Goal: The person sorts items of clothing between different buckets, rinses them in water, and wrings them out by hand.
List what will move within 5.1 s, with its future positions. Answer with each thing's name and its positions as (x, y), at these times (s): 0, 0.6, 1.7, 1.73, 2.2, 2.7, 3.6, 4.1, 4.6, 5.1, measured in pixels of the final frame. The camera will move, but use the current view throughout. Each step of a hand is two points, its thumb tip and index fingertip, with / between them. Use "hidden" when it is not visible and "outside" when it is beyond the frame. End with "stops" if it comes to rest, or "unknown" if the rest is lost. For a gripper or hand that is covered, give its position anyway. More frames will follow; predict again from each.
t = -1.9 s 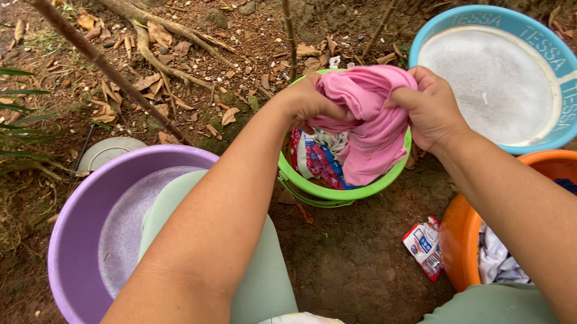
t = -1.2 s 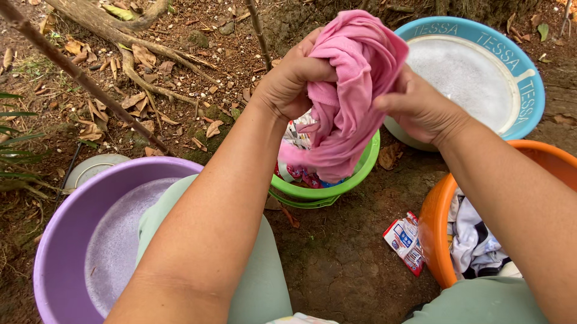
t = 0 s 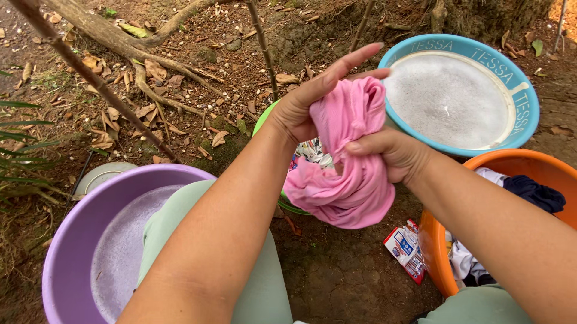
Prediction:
pink garment: (347, 153) (350, 165) (364, 99) (359, 99) (324, 84) (357, 84) (356, 106) (357, 113) (338, 95) (347, 90)
left hand: (329, 82)/(371, 50) (354, 96)/(338, 88) (383, 112)/(383, 75) (379, 103)/(380, 70) (359, 74)/(350, 66) (372, 113)/(391, 87) (393, 111)/(400, 91) (383, 89)/(393, 87) (377, 87)/(381, 79) (410, 112)/(391, 96)
right hand: (351, 144)/(329, 118) (329, 153)/(349, 136) (424, 75)/(371, 45) (403, 84)/(359, 61) (326, 140)/(338, 84) (370, 79)/(389, 26) (439, 51)/(367, 50) (421, 52)/(414, 73) (357, 156)/(338, 152) (375, 162)/(371, 154)

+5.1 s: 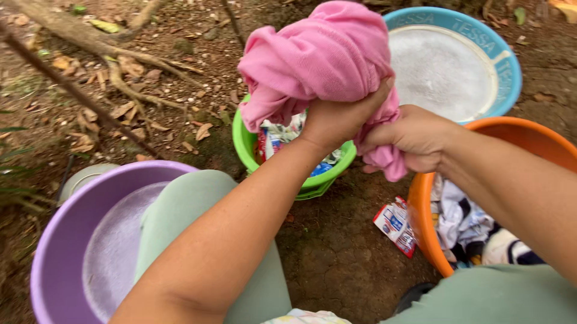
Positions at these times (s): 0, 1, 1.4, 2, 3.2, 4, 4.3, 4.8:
pink garment: (325, 72) (328, 82) (333, 83) (344, 88) (539, 124) outside (537, 226) (522, 238)
left hand: (390, 91)/(372, 75) (391, 112)/(386, 94) (403, 113)/(390, 90) (406, 106)/(383, 98) (517, 109)/(468, 162) outside (554, 185)/(519, 175) (520, 168)/(489, 174)
right hand: (359, 146)/(355, 137) (354, 149)/(362, 136) (348, 149)/(352, 112) (374, 145)/(423, 53) (571, 130)/outside outside (565, 210)/outside (522, 185)/(539, 156)

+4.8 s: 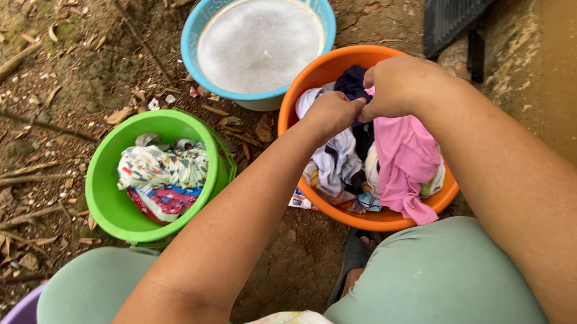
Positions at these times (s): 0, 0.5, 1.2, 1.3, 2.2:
white leaf-patterned garment: (162, 167) (162, 167) (162, 167) (162, 167) (173, 153)
left hand: (364, 102)/(349, 118) (275, 135)/(268, 137) (137, 169)/(139, 173) (138, 172)/(137, 174) (152, 169)/(152, 171)
right hand: (364, 123)/(369, 84) (287, 145)/(280, 109) (176, 183)/(166, 159) (172, 187)/(163, 164) (191, 189)/(189, 146)

